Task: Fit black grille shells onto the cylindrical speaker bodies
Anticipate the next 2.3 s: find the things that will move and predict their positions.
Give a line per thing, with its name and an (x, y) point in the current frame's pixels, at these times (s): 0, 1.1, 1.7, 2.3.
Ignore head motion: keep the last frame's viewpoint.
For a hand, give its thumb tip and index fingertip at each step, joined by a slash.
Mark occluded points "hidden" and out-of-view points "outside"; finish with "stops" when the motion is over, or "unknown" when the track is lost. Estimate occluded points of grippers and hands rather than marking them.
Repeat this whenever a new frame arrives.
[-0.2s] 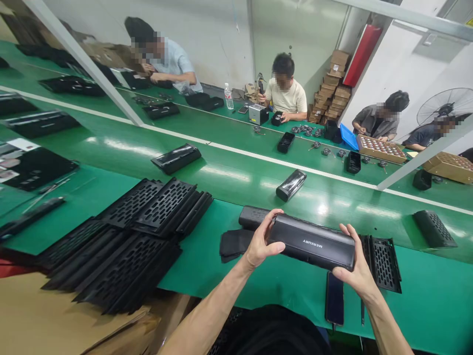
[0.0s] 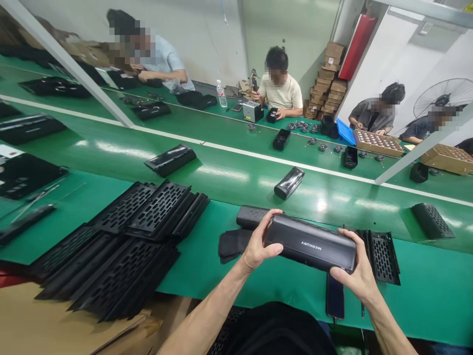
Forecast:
black speaker body with grille shell: (310, 245) (305, 271) (306, 276) (326, 198)
left hand: (283, 245)/(282, 212) (284, 254)/(284, 254) (288, 251)/(286, 253) (300, 227)/(292, 220)
right hand: (331, 264)/(342, 231) (327, 269)/(327, 261) (326, 277)/(324, 274) (334, 206)/(332, 210)

